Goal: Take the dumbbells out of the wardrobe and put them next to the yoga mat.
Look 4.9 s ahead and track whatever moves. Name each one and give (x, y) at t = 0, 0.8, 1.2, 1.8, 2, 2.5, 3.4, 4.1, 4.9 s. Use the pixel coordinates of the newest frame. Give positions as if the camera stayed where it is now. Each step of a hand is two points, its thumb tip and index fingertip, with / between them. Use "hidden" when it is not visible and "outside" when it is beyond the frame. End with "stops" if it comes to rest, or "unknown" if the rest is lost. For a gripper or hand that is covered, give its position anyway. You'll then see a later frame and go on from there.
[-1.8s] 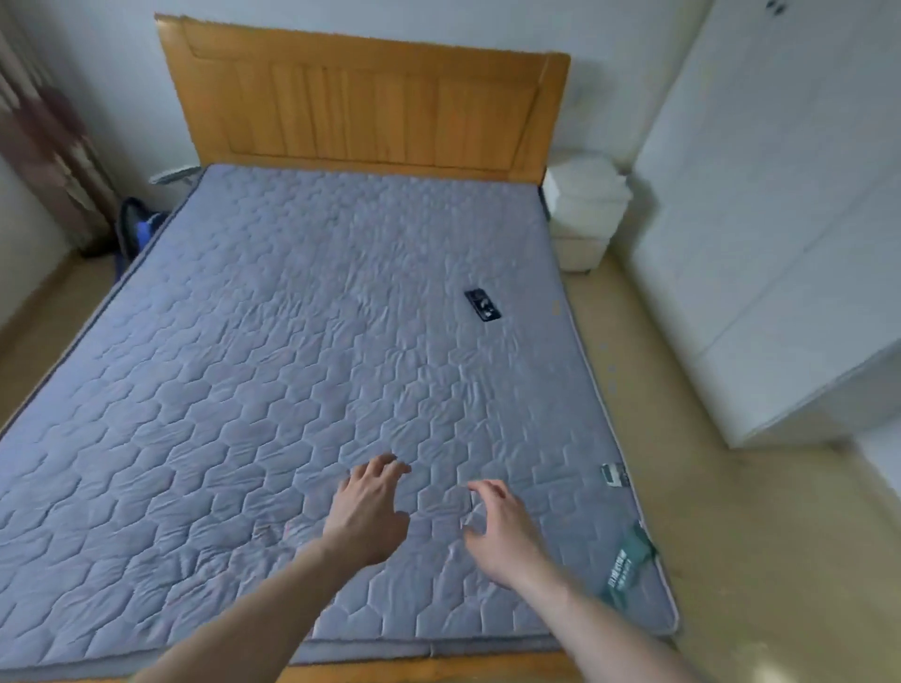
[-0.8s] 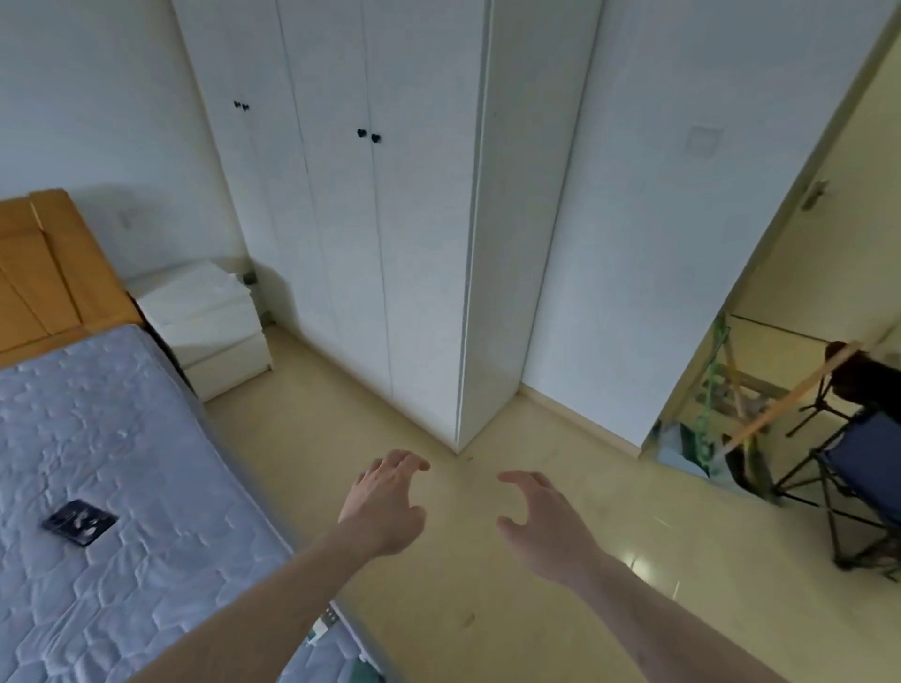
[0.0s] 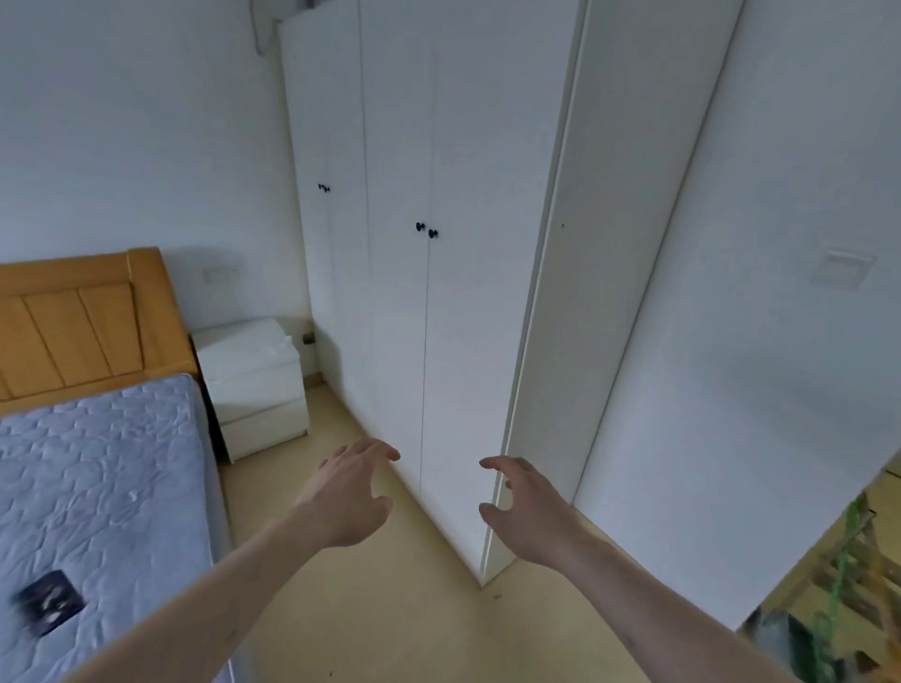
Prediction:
white wardrobe door: (486, 275) (486, 275) (486, 275) (511, 200) (499, 197) (437, 183) (366, 161) (326, 132) (326, 132)
pink dumbbell: hidden hidden hidden hidden hidden (453, 166) (453, 166) (453, 166) (472, 169)
left hand: (386, 496)/(399, 451) (318, 301)/(333, 281) (362, 247)/(372, 232) (379, 239)/(392, 228) (379, 239)/(393, 230) (379, 245)/(395, 235) (372, 219)/(387, 211) (436, 201)/(457, 190) (450, 194)/(465, 196)
right hand: (484, 501)/(482, 460) (398, 287)/(399, 267) (415, 239)/(418, 222) (420, 236)/(417, 230) (410, 235)/(406, 232) (366, 241)/(364, 242) (350, 256)/(344, 235) (484, 179)/(498, 172) (483, 173)/(501, 180)

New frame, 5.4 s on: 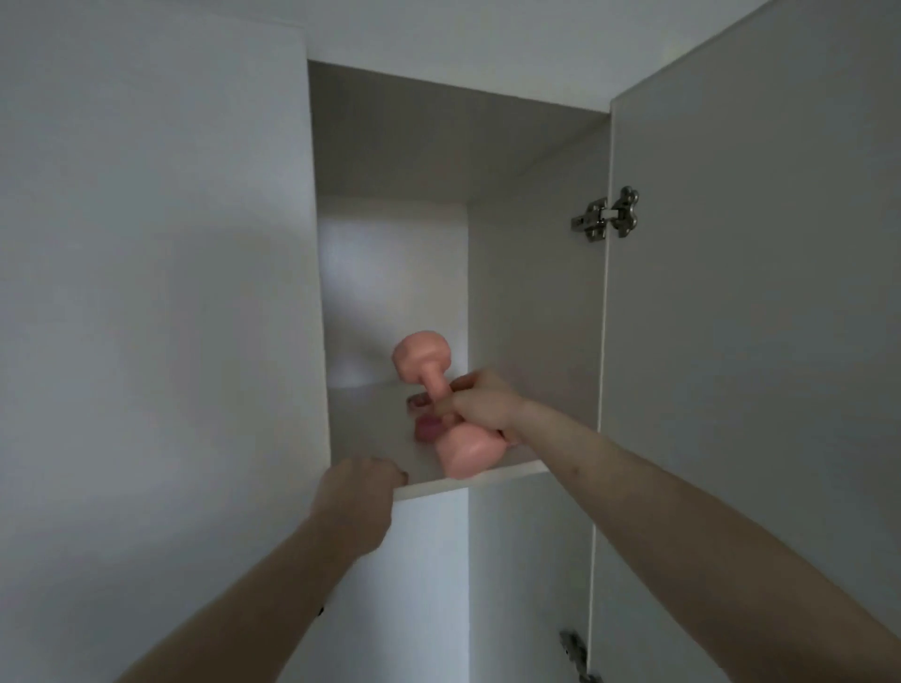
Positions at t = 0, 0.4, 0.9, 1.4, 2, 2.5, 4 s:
white wardrobe door: (753, 338) (753, 338) (753, 338) (762, 521) (555, 579) (473, 529) hidden
pink dumbbell: (445, 403) (594, 672) hidden hidden outside outside outside
left hand: (381, 488)/(405, 466) (377, 509)/(395, 489) outside outside outside outside outside
right hand: (431, 421)/(433, 417) (556, 597)/(583, 615) outside outside outside outside outside

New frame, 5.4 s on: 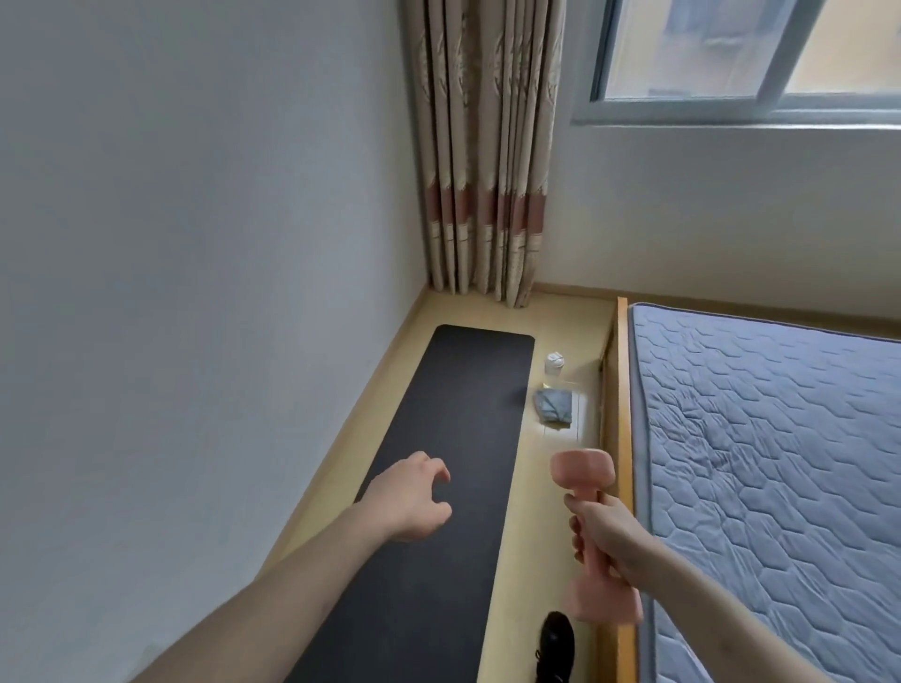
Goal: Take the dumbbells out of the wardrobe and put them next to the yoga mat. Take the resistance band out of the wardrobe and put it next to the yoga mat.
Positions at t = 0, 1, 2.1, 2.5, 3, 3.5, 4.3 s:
pink dumbbell: (594, 535) (606, 378) (570, 444) (557, 442) (558, 420) stops
left hand: (445, 502)/(451, 475) (518, 346)/(515, 336) (515, 420)/(511, 409) (515, 422)/(512, 412) (515, 411)/(513, 403) (546, 367)/(543, 362) (654, 344)/(670, 338)
right hand: (568, 504)/(571, 517) (599, 371)/(596, 373) (567, 441)/(569, 444) (551, 437)/(559, 441) (555, 424)/(561, 426) (583, 364)/(586, 364) (691, 358)/(707, 360)

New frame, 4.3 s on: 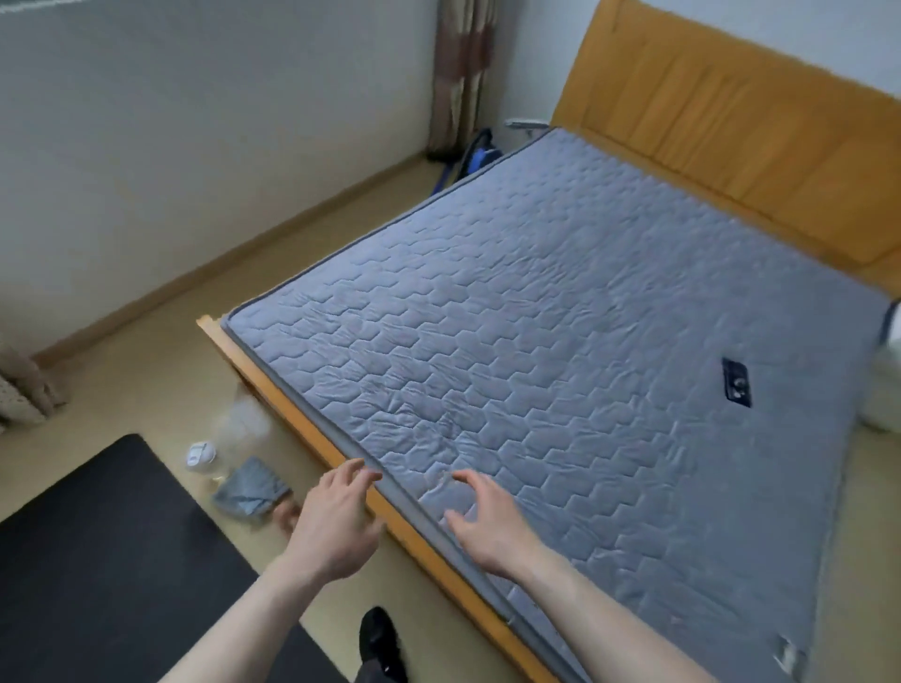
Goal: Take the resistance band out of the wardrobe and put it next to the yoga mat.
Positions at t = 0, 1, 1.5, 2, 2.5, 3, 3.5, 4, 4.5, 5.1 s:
left hand: (382, 515)/(382, 469) outside outside outside outside outside outside outside outside outside
right hand: (447, 508)/(452, 474) outside outside outside outside outside outside outside outside outside

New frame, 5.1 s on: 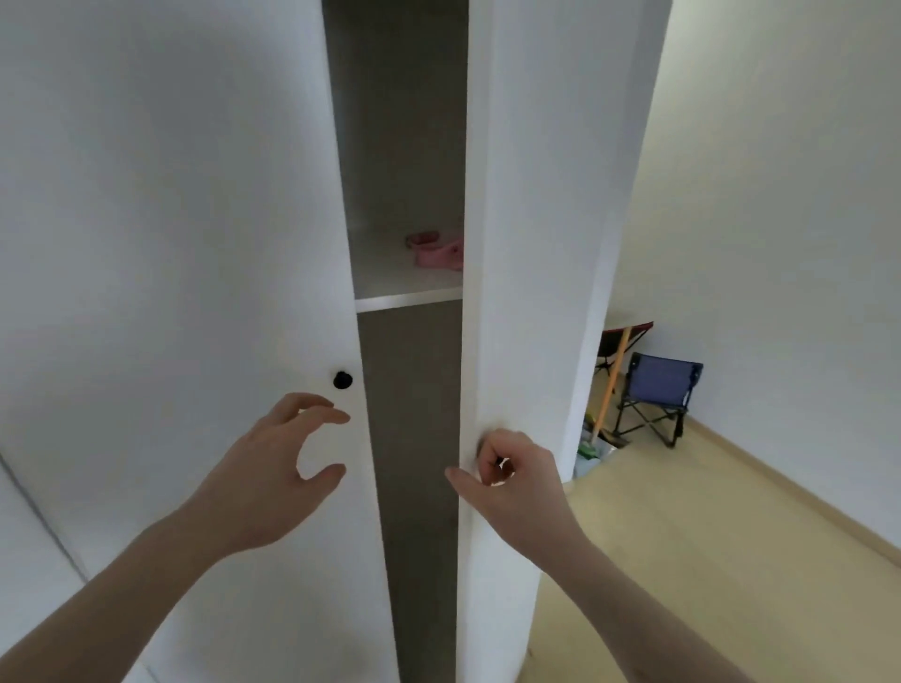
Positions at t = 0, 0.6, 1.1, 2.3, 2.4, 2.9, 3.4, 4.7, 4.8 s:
white wardrobe door: (535, 310) (664, 340) (697, 118) stops
pink resistance band with heart loops: (439, 258) (439, 258) (439, 258) (439, 258) (455, 259) (438, 271) (424, 279) stops
pink resistance band with heart loops: hidden (493, 241) (493, 241) (493, 241) (492, 236) (482, 218) (498, 144) (468, 243) (477, 239)
left hand: (347, 464)/(351, 414) (391, 464)/(401, 420) (437, 464)/(450, 425) (452, 239)/(454, 231) (458, 232)/(456, 235) (436, 235)/(435, 262) (407, 263)/(429, 255) (389, 228)/(394, 238) (393, 224)/(395, 236)
right hand: (455, 470)/(493, 483) (686, 508)/(743, 545) (721, 528)/(740, 509) (513, 225)/(529, 213) (508, 218)/(528, 213) (500, 211)/(503, 208) (521, 86)/(518, 81) (484, 251)/(479, 241) (496, 247)/(492, 240)

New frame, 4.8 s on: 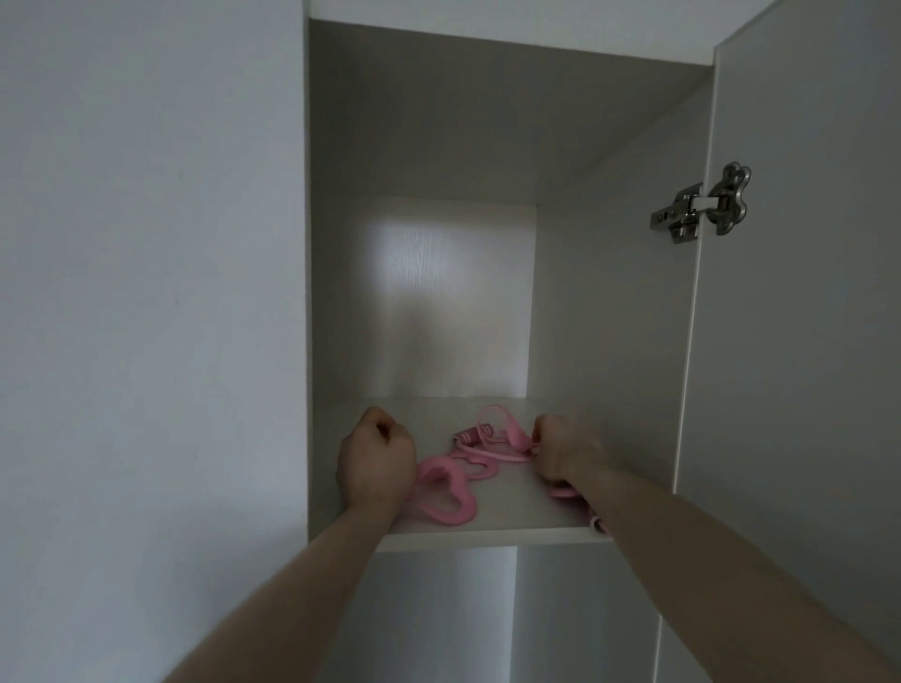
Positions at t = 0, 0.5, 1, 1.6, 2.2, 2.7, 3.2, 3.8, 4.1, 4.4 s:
pink resistance band with heart loops: (435, 487) (436, 486) (445, 479) (332, 474) (348, 511) (323, 574) (294, 633) (297, 615) (264, 677) outside
pink resistance band with heart loops: (518, 437) (520, 402) (484, 326) (482, 346) (462, 330) (429, 503) (425, 570) (448, 580) outside outside
pink cord with striped handles: (496, 452) (496, 452) (496, 452) (496, 452) (496, 452) (560, 469) (518, 454) (522, 368) (511, 455) (485, 582)
left hand: (389, 429)/(391, 442) (391, 429)/(383, 435) (417, 420)/(416, 412) (448, 325)/(432, 303) (444, 343)/(431, 369) (450, 407)/(408, 416) (420, 484)/(403, 483) (403, 437)/(452, 351) (359, 501)/(427, 393) (332, 522)/(400, 471)
right hand: (540, 454)/(538, 442) (529, 377)/(531, 367) (495, 275)/(500, 269) (471, 279)/(485, 281) (505, 327)/(483, 313) (553, 477)/(595, 481) (560, 416)/(560, 416) (552, 290)/(552, 267) (517, 318)/(518, 298) (465, 457)/(460, 421)

